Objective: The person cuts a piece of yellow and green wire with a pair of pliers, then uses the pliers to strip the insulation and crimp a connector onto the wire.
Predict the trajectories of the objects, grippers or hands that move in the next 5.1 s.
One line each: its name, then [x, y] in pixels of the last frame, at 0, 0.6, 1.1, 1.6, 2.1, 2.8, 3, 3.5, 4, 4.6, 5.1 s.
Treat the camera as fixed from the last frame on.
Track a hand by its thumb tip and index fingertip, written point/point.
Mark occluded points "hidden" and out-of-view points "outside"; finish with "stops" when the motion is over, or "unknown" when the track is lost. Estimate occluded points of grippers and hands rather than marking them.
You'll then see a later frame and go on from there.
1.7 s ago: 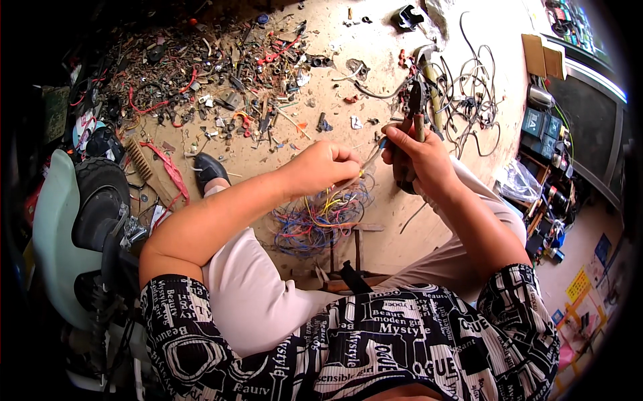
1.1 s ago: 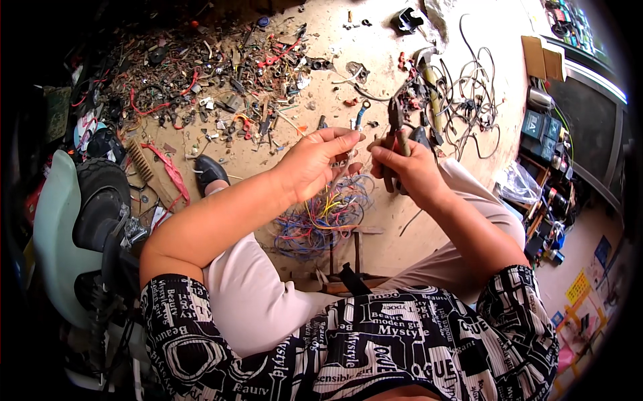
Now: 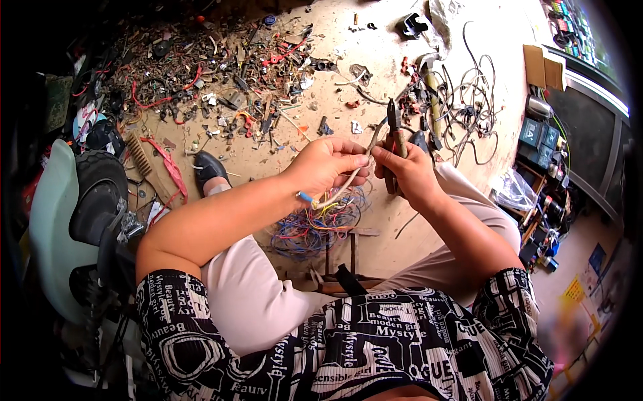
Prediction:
cutting pliers with worn handles: [395, 138] [394, 138] [386, 144] [388, 146] [376, 170] [376, 175] [376, 177] [392, 163] [396, 148] [392, 148] [385, 149]
sleeved yellow-green wire with blue ring terminals: [362, 164] [361, 155] [362, 167] [343, 159] [338, 156] [338, 153] [340, 153] [312, 152] [347, 169] [352, 176] [346, 176]
left hand: [363, 155]/[368, 152] [362, 154]/[365, 152] [366, 169]/[366, 162] [349, 149]/[353, 148] [342, 141]/[347, 141] [345, 153]/[345, 150] [347, 156]/[346, 154] [317, 153]/[316, 150] [360, 161]/[360, 157] [365, 168]/[366, 165] [353, 169]/[356, 172]
right hand: [376, 148]/[378, 158] [374, 151]/[373, 156] [371, 161]/[375, 169] [377, 157]/[374, 171] [375, 175]/[365, 192] [375, 185]/[369, 198] [374, 184]/[372, 201] [384, 169]/[398, 195] [372, 160]/[373, 163] [375, 168]/[378, 168] [374, 167]/[374, 176]

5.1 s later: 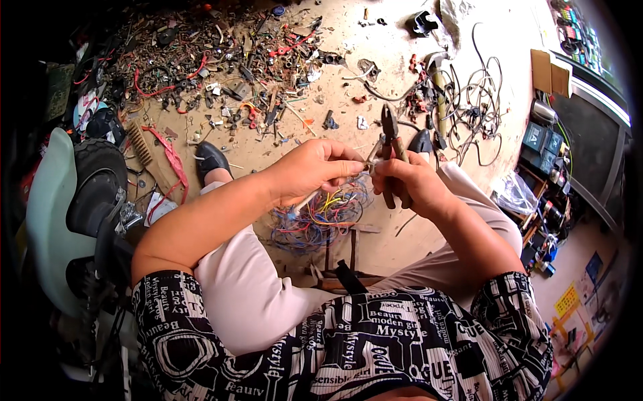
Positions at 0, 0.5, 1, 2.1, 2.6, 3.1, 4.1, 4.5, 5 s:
cutting pliers with worn handles: [392, 146] [395, 156] [400, 169] [520, 179] [566, 205] [537, 179] [521, 169] [529, 155] [517, 169]
sleeved yellow-green wire with blue ring terminals: [352, 172] [356, 173] [357, 175] [444, 243] [490, 271] [467, 248] [445, 238] [483, 167] [455, 142]
left hand: [359, 165]/[362, 168] [364, 169]/[364, 168] [338, 177]/[351, 172] [463, 232]/[456, 224] [493, 273]/[487, 267] [477, 243]/[470, 237] [476, 224]/[470, 219] [466, 194]/[460, 183] [444, 137]/[460, 127]
right hand: [380, 164]/[380, 173] [375, 165]/[378, 169] [380, 177]/[389, 193] [505, 185]/[492, 191] [560, 205]/[550, 211] [527, 178]/[518, 186] [508, 178]/[500, 185] [521, 148]/[511, 144] [503, 174]/[495, 171]

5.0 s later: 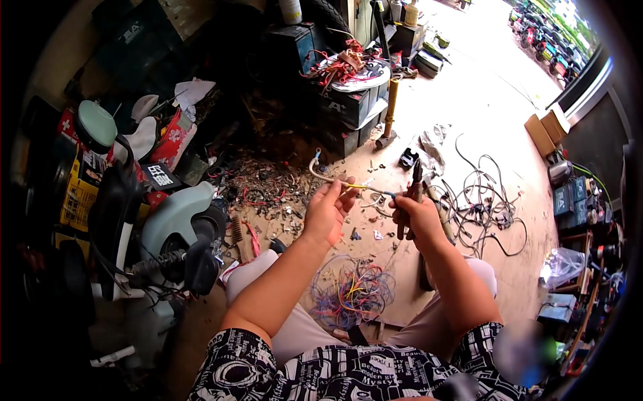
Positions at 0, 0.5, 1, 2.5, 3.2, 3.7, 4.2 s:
cutting pliers with worn handles: [414, 192] [401, 201] [419, 183] [418, 187] [382, 210] [390, 203] [379, 214]
sleeved yellow-green wire with blue ring terminals: [344, 183] [335, 177] [355, 192] [358, 210] [358, 196] [372, 199] [355, 187]
left hand: [337, 182]/[347, 179] [332, 177]/[340, 173] [357, 195]/[366, 195] [358, 202]/[365, 199] [348, 183]/[355, 183] [377, 224]/[377, 206] [363, 208]/[358, 184]
right hand: [401, 198]/[397, 200] [386, 212]/[385, 210] [406, 188]/[400, 183] [406, 185]/[402, 190] [366, 223]/[368, 226] [378, 211]/[377, 216] [382, 223]/[390, 216]

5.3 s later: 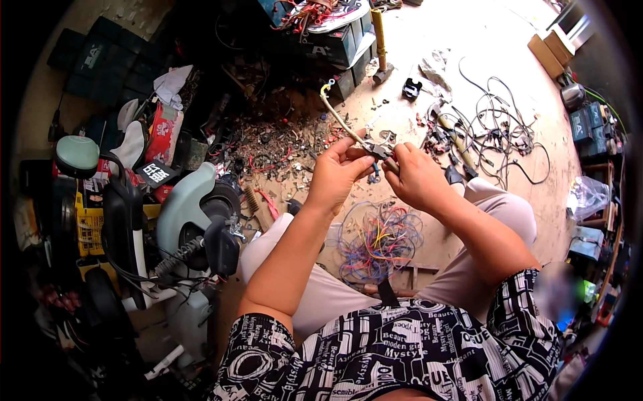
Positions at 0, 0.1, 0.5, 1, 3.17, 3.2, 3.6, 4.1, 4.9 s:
cutting pliers with worn handles: [387, 158] [387, 160] [388, 162] [393, 176] [449, 109] [448, 107] [430, 123] [425, 120] [428, 117]
sleeved yellow-green wire with blue ring terminals: [349, 130] [349, 131] [346, 136] [362, 146] [417, 137] [416, 134] [402, 124] [406, 129] [404, 136]
left hand: [370, 158]/[364, 132] [370, 159]/[365, 134] [370, 161]/[366, 138] [367, 177]/[368, 152] [405, 156]/[419, 158] [404, 156]/[418, 159] [386, 148]/[394, 154] [387, 153]/[397, 166] [380, 159]/[391, 159]
right hand: [388, 166]/[400, 161] [387, 166]/[400, 162] [389, 166]/[400, 163] [393, 179]/[406, 179] [431, 103]/[430, 117] [431, 101]/[429, 113] [409, 126]/[408, 123] [407, 123]/[409, 133] [410, 115]/[403, 124]

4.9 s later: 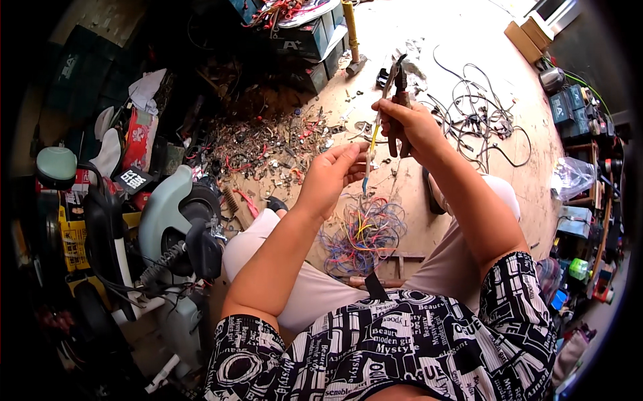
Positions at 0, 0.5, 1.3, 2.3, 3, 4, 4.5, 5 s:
cutting pliers with worn handles: [401, 102] [379, 125] [376, 152] [381, 163] [396, 156] [388, 146] [383, 166] [385, 172]
sleeved yellow-green wire with blue ring terminals: [378, 122] [344, 137] [343, 133] [349, 140] [331, 151] [357, 149] [340, 149] [357, 152]
left hand: [354, 147]/[365, 147] [344, 142]/[346, 134] [341, 140]/[344, 129] [353, 148]/[352, 136] [331, 159]/[332, 152] [352, 154]/[358, 156] [337, 149]/[343, 140] [352, 162]/[353, 149]
right hand: [382, 101]/[375, 111] [366, 133]/[371, 136] [377, 162]/[385, 158] [368, 161]/[381, 186] [381, 162]/[399, 176] [379, 153]/[384, 155] [371, 172]/[378, 176] [374, 180]/[384, 179]

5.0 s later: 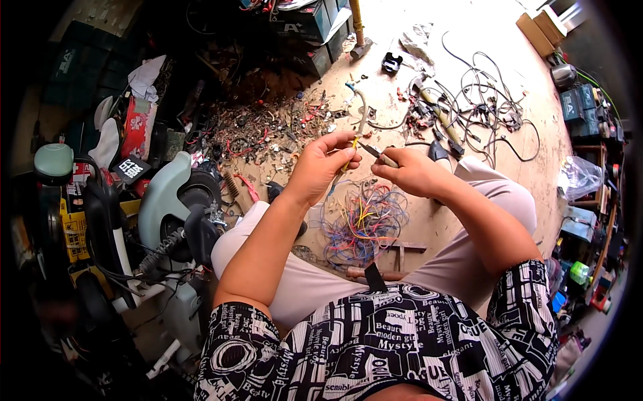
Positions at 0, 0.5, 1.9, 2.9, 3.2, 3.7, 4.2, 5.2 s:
cutting pliers with worn handles: [387, 160] [386, 159] [384, 174] [376, 157] [377, 157] [379, 157] stops
sleeved yellow-green wire with blue ring terminals: [357, 138] [357, 143] [362, 159] [342, 144] [342, 146] [344, 146] [348, 148] [359, 137]
left hand: [351, 149]/[353, 136] [355, 155]/[359, 140] [364, 162]/[361, 164] [346, 129]/[354, 135] [344, 130]/[351, 137] [344, 132]/[353, 140] [347, 132]/[354, 138] [358, 139]/[356, 141]
right hand: [375, 169]/[385, 167] [376, 169]/[390, 175] [382, 176]/[396, 178] [368, 169]/[374, 158] [370, 171]/[374, 160] [373, 170]/[380, 164] [378, 170]/[392, 164] [375, 165]/[395, 167]

